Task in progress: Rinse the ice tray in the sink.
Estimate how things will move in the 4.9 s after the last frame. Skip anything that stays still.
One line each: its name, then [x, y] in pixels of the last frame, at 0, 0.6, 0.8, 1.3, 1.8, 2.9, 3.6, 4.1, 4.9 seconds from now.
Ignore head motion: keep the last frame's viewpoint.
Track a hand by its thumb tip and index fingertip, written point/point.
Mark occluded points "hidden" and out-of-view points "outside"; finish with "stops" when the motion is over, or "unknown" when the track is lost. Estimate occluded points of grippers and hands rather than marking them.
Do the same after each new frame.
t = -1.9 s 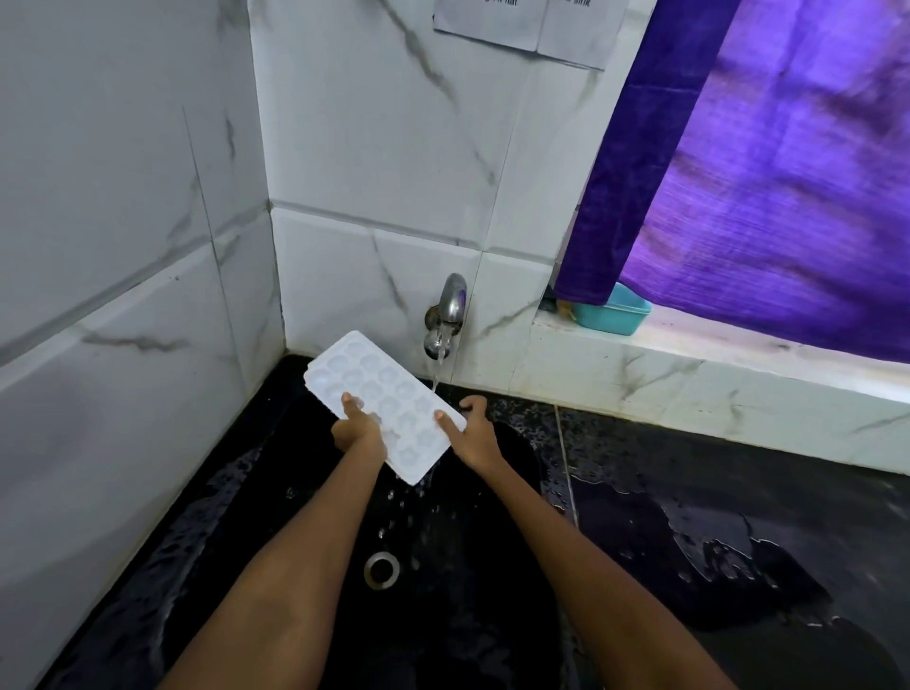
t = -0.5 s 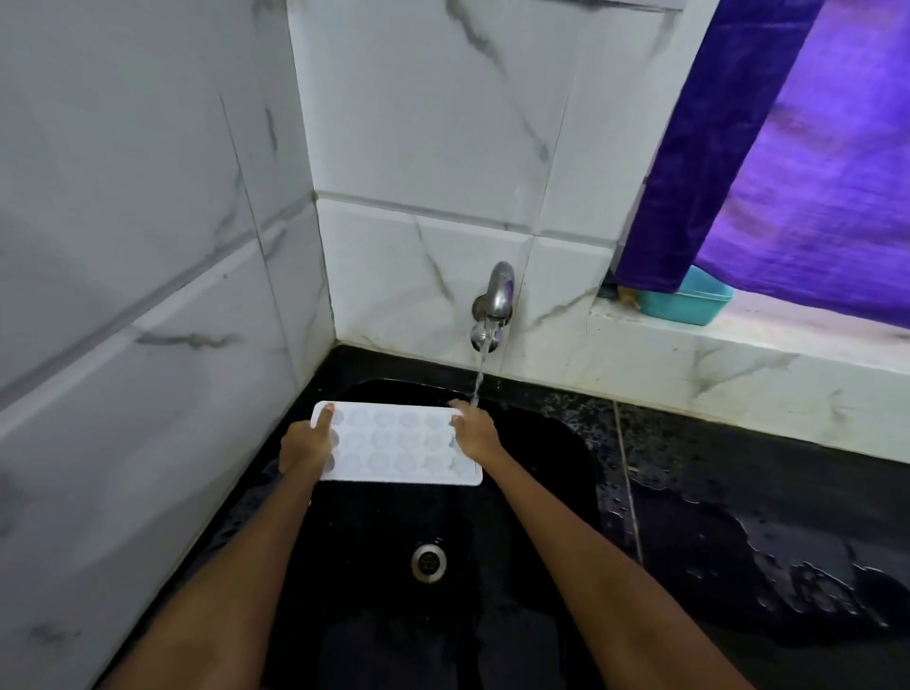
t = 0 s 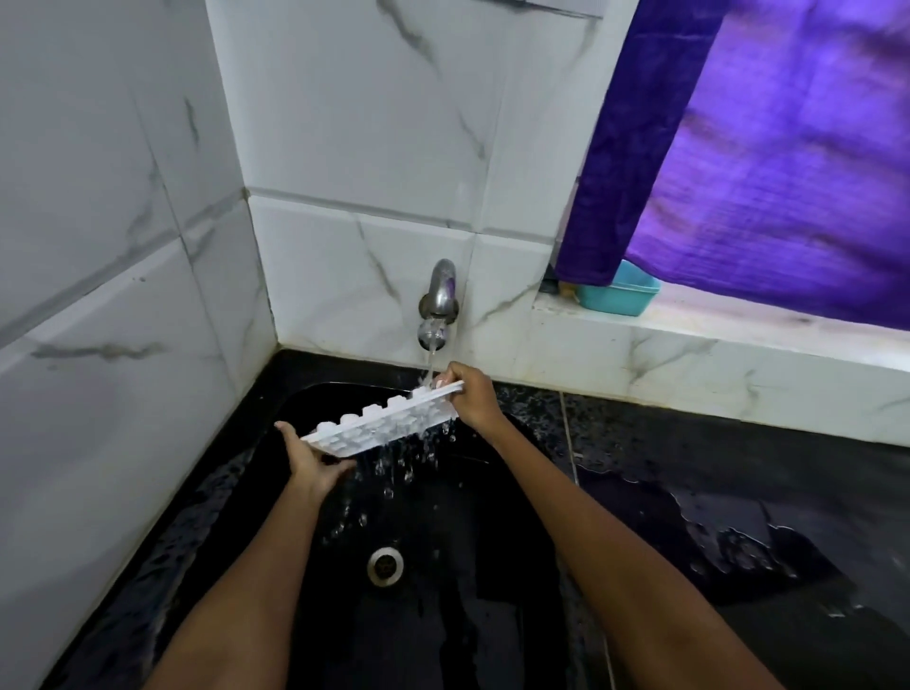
white ice cube tray: [384, 421] [485, 410] [476, 422] [369, 480] [428, 458] [390, 475] [436, 476] [429, 508] [443, 516]
left hand: [286, 420]/[343, 416] [422, 410]/[445, 407] [412, 406]/[426, 418] [355, 417]/[356, 432] [435, 403]/[430, 413] [456, 466]/[437, 446] [358, 485]/[349, 477] [355, 523]/[348, 508] [363, 526]/[359, 523]
right hand: [457, 399]/[444, 394] [574, 415]/[556, 410] [566, 440]/[542, 432] [414, 406]/[401, 408] [450, 393]/[442, 394] [430, 448]/[432, 469] [498, 458]/[492, 460] [502, 489]/[497, 476] [527, 499]/[529, 482]

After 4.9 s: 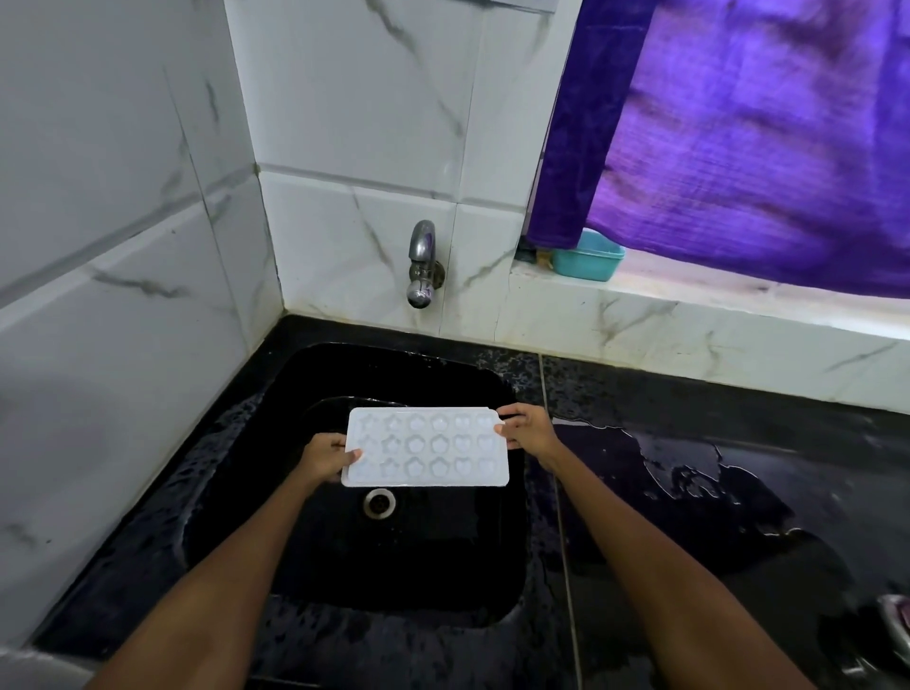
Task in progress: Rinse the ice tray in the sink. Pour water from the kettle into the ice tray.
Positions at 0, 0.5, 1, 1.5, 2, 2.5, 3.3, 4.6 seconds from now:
white ice cube tray: [425, 447] [485, 469] [624, 532] [678, 586] [689, 591] [691, 592] [698, 600] [698, 600]
small steel kettle: [896, 629] [896, 629] [896, 629] [896, 629] [896, 629] outside [806, 537] [690, 532]
left hand: [356, 453]/[352, 451] [409, 476]/[407, 478] [559, 527]/[552, 532] [620, 589]/[587, 560] [622, 607]/[603, 572] [616, 606]/[605, 582] [638, 613]/[608, 580] [619, 590]/[591, 576]
right hand: [498, 430]/[501, 419] [556, 447]/[553, 442] [722, 524]/[711, 519] [768, 570]/[762, 560] outside outside [866, 553]/outside [706, 521]/[763, 539]

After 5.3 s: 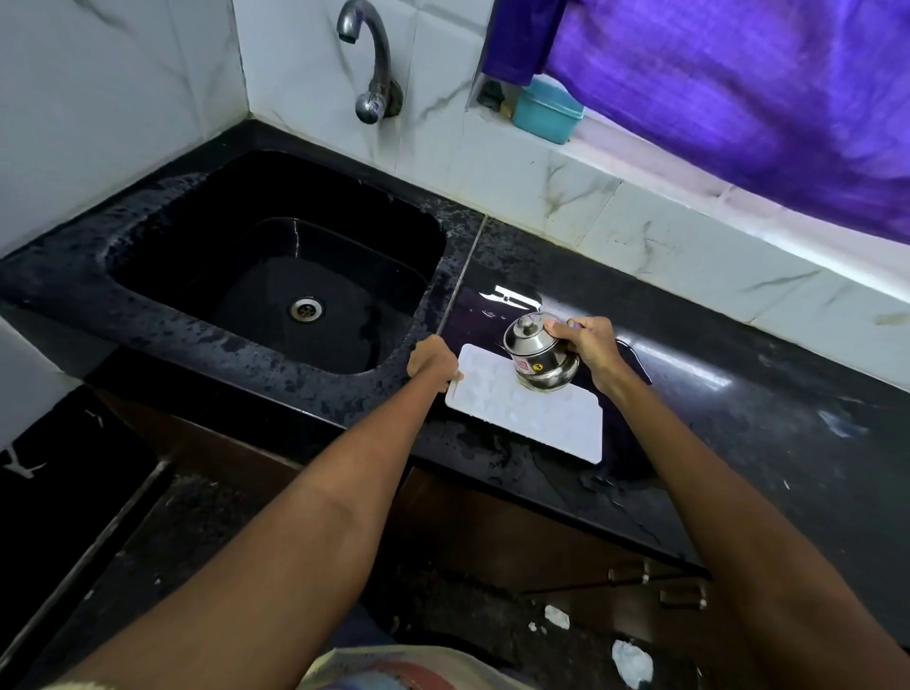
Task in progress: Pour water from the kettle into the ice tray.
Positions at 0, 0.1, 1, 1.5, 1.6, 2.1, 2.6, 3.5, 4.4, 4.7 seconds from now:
small steel kettle: [539, 353] [539, 353] [535, 356] [552, 349] [556, 352] [565, 366] [569, 368] [593, 366] [597, 379] [598, 380]
right hand: [545, 328]/[580, 338] [545, 327]/[581, 337] [541, 330]/[565, 341] [564, 323]/[580, 333] [566, 326]/[588, 340] [563, 338]/[596, 348] [569, 336]/[603, 350] [599, 332]/[620, 349] [596, 344]/[621, 363] [597, 346]/[622, 365]

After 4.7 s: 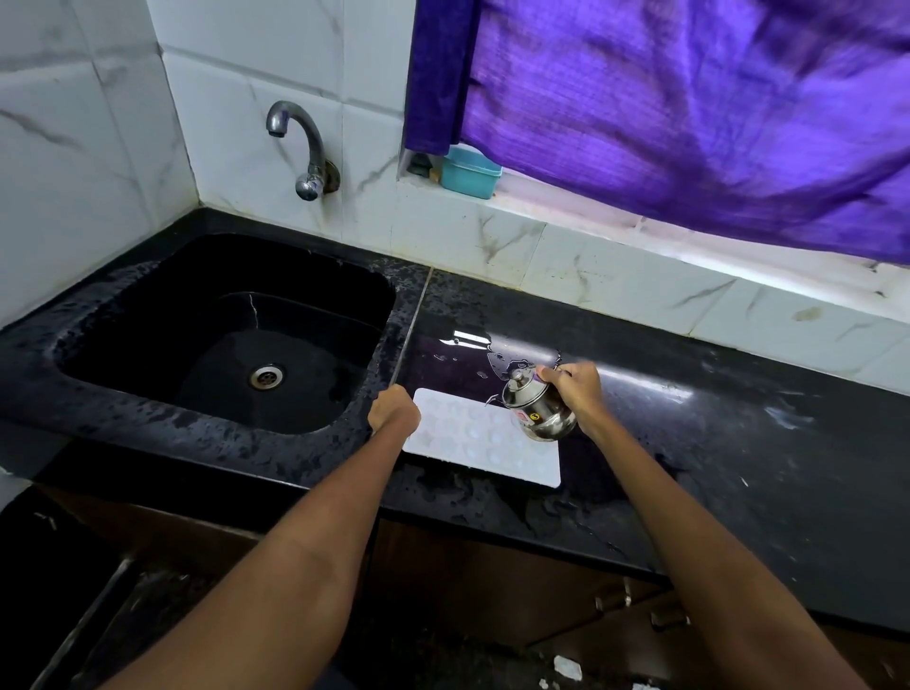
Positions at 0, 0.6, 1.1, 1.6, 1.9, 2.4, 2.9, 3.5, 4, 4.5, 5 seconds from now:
small steel kettle: [537, 404] [550, 398] [556, 411] [561, 413] [564, 410] [579, 420] [577, 423] [579, 416] [590, 427] stops
right hand: [535, 373]/[559, 387] [558, 367]/[573, 380] [553, 377]/[581, 394] [560, 379]/[587, 396] [567, 375]/[584, 393] [583, 384]/[600, 406] [579, 387]/[602, 410] [586, 383]/[602, 403] [599, 394]/[617, 418] [600, 399]/[619, 424] [606, 394]/[624, 417]

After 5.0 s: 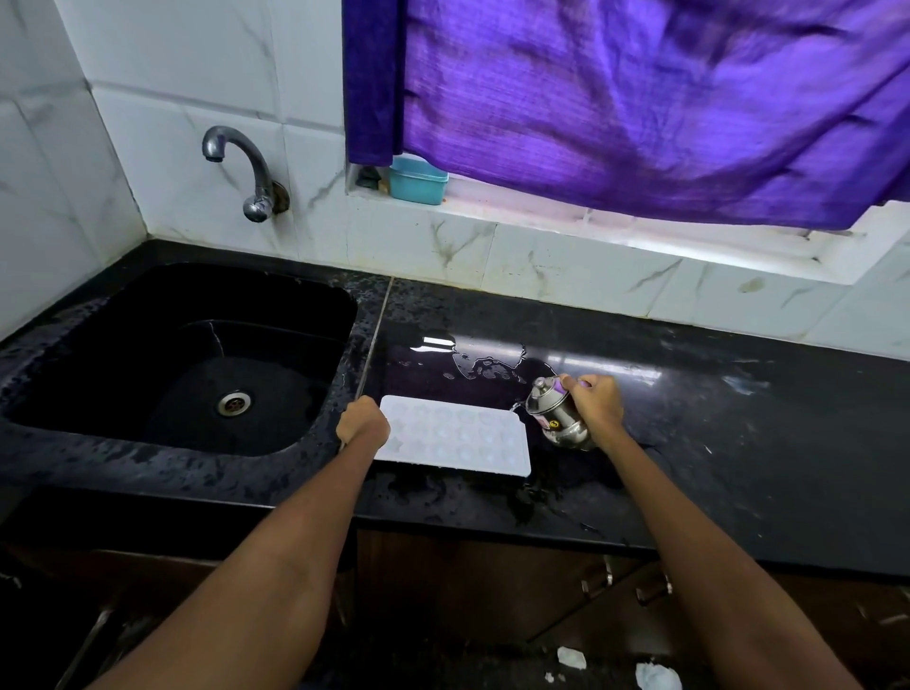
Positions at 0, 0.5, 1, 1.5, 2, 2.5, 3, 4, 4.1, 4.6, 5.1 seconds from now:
small steel kettle: [559, 413] [562, 425] [560, 428] [558, 420] [538, 420] [540, 420] [532, 400] [516, 412] [518, 412] [498, 406] [495, 406]
right hand: [564, 380]/[582, 400] [561, 393]/[586, 412] [556, 395]/[578, 416] [557, 388]/[583, 406] [534, 387]/[562, 405] [537, 385]/[562, 404] [530, 370]/[556, 383] [511, 379]/[537, 396] [514, 378]/[539, 395] [494, 372]/[522, 387] [489, 373]/[512, 389]

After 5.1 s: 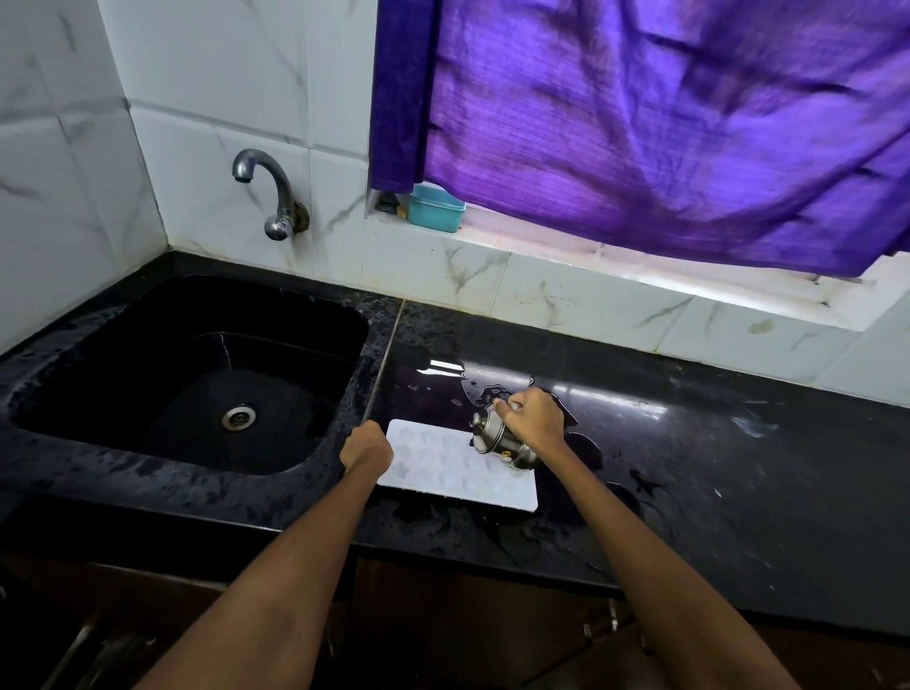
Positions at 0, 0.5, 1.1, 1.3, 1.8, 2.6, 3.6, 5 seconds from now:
small steel kettle: [505, 437] [503, 433] [477, 432] [474, 431] [475, 430] [446, 429] [453, 426] [455, 441]
right hand: [500, 403]/[524, 421] [499, 399]/[524, 418] [471, 397]/[497, 412] [468, 398]/[492, 413] [468, 396]/[491, 412] [440, 395]/[466, 408] [454, 390]/[479, 406] [452, 406]/[480, 415]

